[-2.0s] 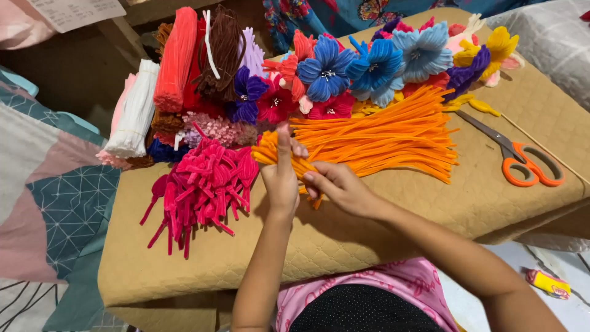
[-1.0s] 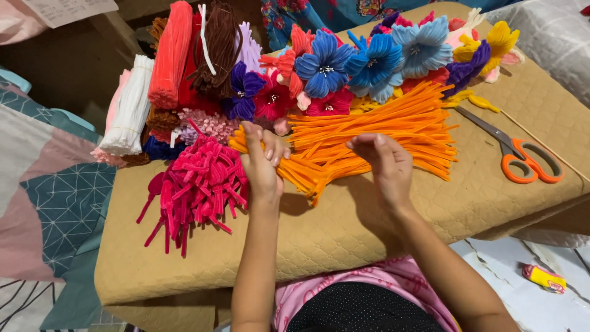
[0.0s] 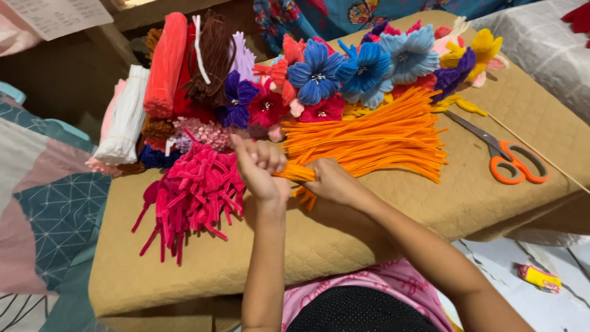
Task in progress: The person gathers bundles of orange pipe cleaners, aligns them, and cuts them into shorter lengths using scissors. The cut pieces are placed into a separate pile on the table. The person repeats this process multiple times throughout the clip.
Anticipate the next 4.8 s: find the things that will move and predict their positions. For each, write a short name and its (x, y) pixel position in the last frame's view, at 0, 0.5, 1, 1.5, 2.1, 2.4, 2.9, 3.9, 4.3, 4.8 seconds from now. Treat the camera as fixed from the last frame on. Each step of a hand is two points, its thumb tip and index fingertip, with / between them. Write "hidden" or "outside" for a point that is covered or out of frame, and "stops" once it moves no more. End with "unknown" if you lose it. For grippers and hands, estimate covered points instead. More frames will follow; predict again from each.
orange-handled scissors: (500, 149) (500, 149) (500, 149) (500, 149) (500, 149) (500, 149) (500, 149) (502, 211) (371, 268) (366, 261)
bundle of orange pipe cleaners: (293, 172) (311, 175) (319, 184) (310, 188) (316, 188) (318, 192) (320, 194) (285, 180) (290, 185) (293, 187)
left hand: (232, 140)/(254, 159) (329, 163)/(332, 140) (318, 183)/(321, 173) (309, 193)/(307, 185) (308, 183)/(313, 183) (309, 191)/(314, 189) (322, 205)/(319, 194) (272, 166)/(297, 188) (280, 169)/(290, 206) (286, 175)/(288, 208)
right hand: (306, 184)/(316, 186) (326, 171)/(338, 173) (340, 189)/(345, 182) (338, 174)/(325, 155) (337, 151)/(347, 179) (339, 160)/(356, 187) (344, 161)/(360, 189) (493, 267)/(475, 240) (419, 307)/(386, 312) (409, 293)/(383, 305)

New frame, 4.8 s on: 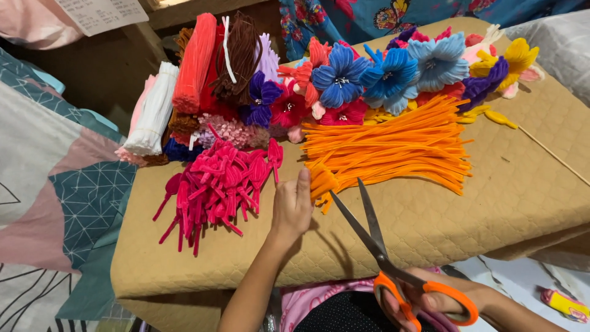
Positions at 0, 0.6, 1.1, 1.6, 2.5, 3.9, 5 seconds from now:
orange-handled scissors: (386, 266) (375, 245) (362, 246) (359, 247) (357, 256) (362, 257) (403, 208)
bundle of orange pipe cleaners: (312, 188) (327, 219) (315, 222) (310, 223) (308, 236) (314, 243) (366, 193)
left hand: (306, 175)/(305, 209) (337, 213)/(328, 229) (330, 216)/(319, 233) (325, 218)/(321, 227) (323, 234)/(320, 239) (329, 238)/(308, 249) (377, 181)/(383, 169)
right hand: (428, 303)/(398, 313) (414, 271)/(368, 286) (392, 272)/(364, 285) (390, 267)/(373, 288) (380, 282)/(375, 293) (414, 280)/(375, 299) (364, 243)/(366, 175)

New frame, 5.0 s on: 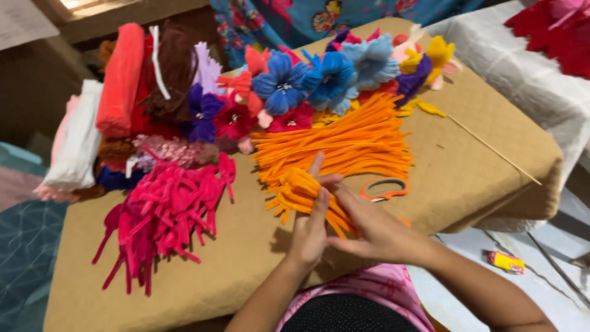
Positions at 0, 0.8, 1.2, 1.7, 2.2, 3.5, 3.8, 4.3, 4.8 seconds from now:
bundle of orange pipe cleaners: (315, 200) (463, 134) (464, 144) stops
bundle of orange pipe cleaners: hidden hidden hidden (331, 121) (334, 120) (290, 207) (298, 222) (299, 228) (300, 231)
left hand: (327, 184)/(333, 171) (294, 210)/(289, 188) (303, 221)/(301, 199) (323, 201)/(318, 176) (354, 177)/(332, 148) (294, 192)/(312, 186) (299, 197)/(322, 184) (299, 201)/(321, 193) (307, 199)/(322, 207)
right hand: (324, 247)/(317, 178) (442, 144)/(466, 119) (329, 138)/(318, 122) (337, 131)/(330, 118) (335, 128)/(328, 118) (330, 220)/(329, 180) (330, 165)/(333, 158) (319, 173)/(318, 171) (306, 166)/(317, 171)

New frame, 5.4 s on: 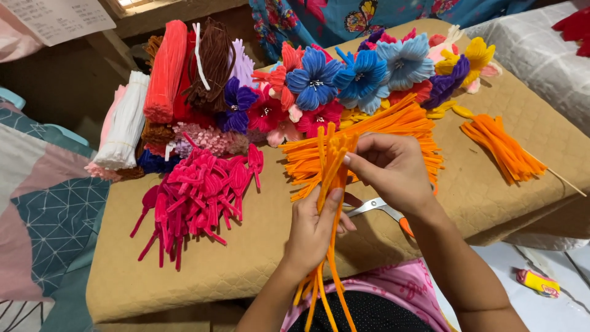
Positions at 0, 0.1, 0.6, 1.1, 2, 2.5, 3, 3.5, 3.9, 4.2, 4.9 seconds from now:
bundle of orange pipe cleaners: (327, 219) (327, 219) (329, 220) (328, 222) (332, 225) (330, 226) (323, 223) (323, 223) (327, 226) (330, 229) (334, 231)
left hand: (341, 189)/(347, 207) (340, 189)/(348, 207) (327, 189)/(351, 187) (329, 190)/(353, 205) (340, 195)/(363, 217) (338, 200)/(350, 221) (328, 195)/(343, 201) (326, 195)/(341, 198) (332, 197)/(348, 204) (340, 206)/(358, 208) (345, 209)/(359, 232)
right hand: (341, 159)/(350, 164) (342, 159)/(350, 163) (344, 160)/(349, 161) (337, 169)/(341, 168) (341, 163)/(343, 161) (346, 170)/(337, 152) (347, 157)/(351, 152) (338, 165)/(339, 164) (342, 156)/(344, 158) (344, 174)/(336, 176) (339, 176)/(325, 180)

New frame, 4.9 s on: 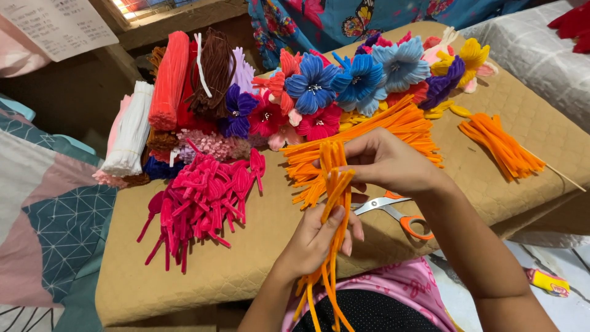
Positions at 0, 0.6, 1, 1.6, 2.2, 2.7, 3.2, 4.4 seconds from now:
bundle of orange pipe cleaners: (331, 229) (330, 228) (328, 231) (334, 227) (335, 225) (293, 188) (303, 209) (303, 216)
left hand: (341, 207)/(356, 229) (323, 193)/(361, 213) (329, 194)/(356, 236) (336, 201)/(363, 238) (336, 200)/(353, 221) (273, 163)/(295, 171) (249, 170)/(289, 178) (266, 135)/(282, 148)
right hand: (334, 175)/(322, 180) (324, 179)/(321, 174) (325, 198)/(324, 194) (324, 176)/(323, 172) (316, 184)/(317, 176) (310, 236)/(322, 253) (325, 242)/(333, 254) (320, 242)/(298, 248)

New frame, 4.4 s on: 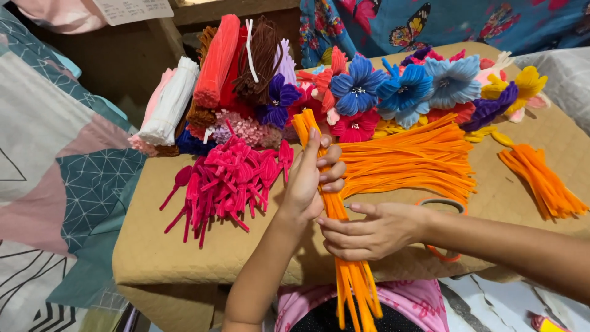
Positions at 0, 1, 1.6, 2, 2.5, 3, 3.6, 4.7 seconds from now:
bundle of orange pipe cleaners: (336, 214) (337, 197) (333, 196) (325, 187) (324, 180) (321, 181) (324, 181) (318, 181)
left hand: (312, 128)/(325, 144) (299, 134)/(324, 146) (274, 136)/(302, 145) (312, 151)/(326, 135) (302, 159)/(324, 151) (284, 173)/(326, 155) (301, 146)/(317, 175) (293, 153)/(307, 177)
right hand: (350, 242)/(326, 245) (352, 234)/(341, 232) (350, 229)/(341, 226) (335, 217)/(345, 229) (337, 203)/(339, 226) (329, 198)/(332, 217) (335, 213)/(346, 225) (326, 202)/(321, 193)

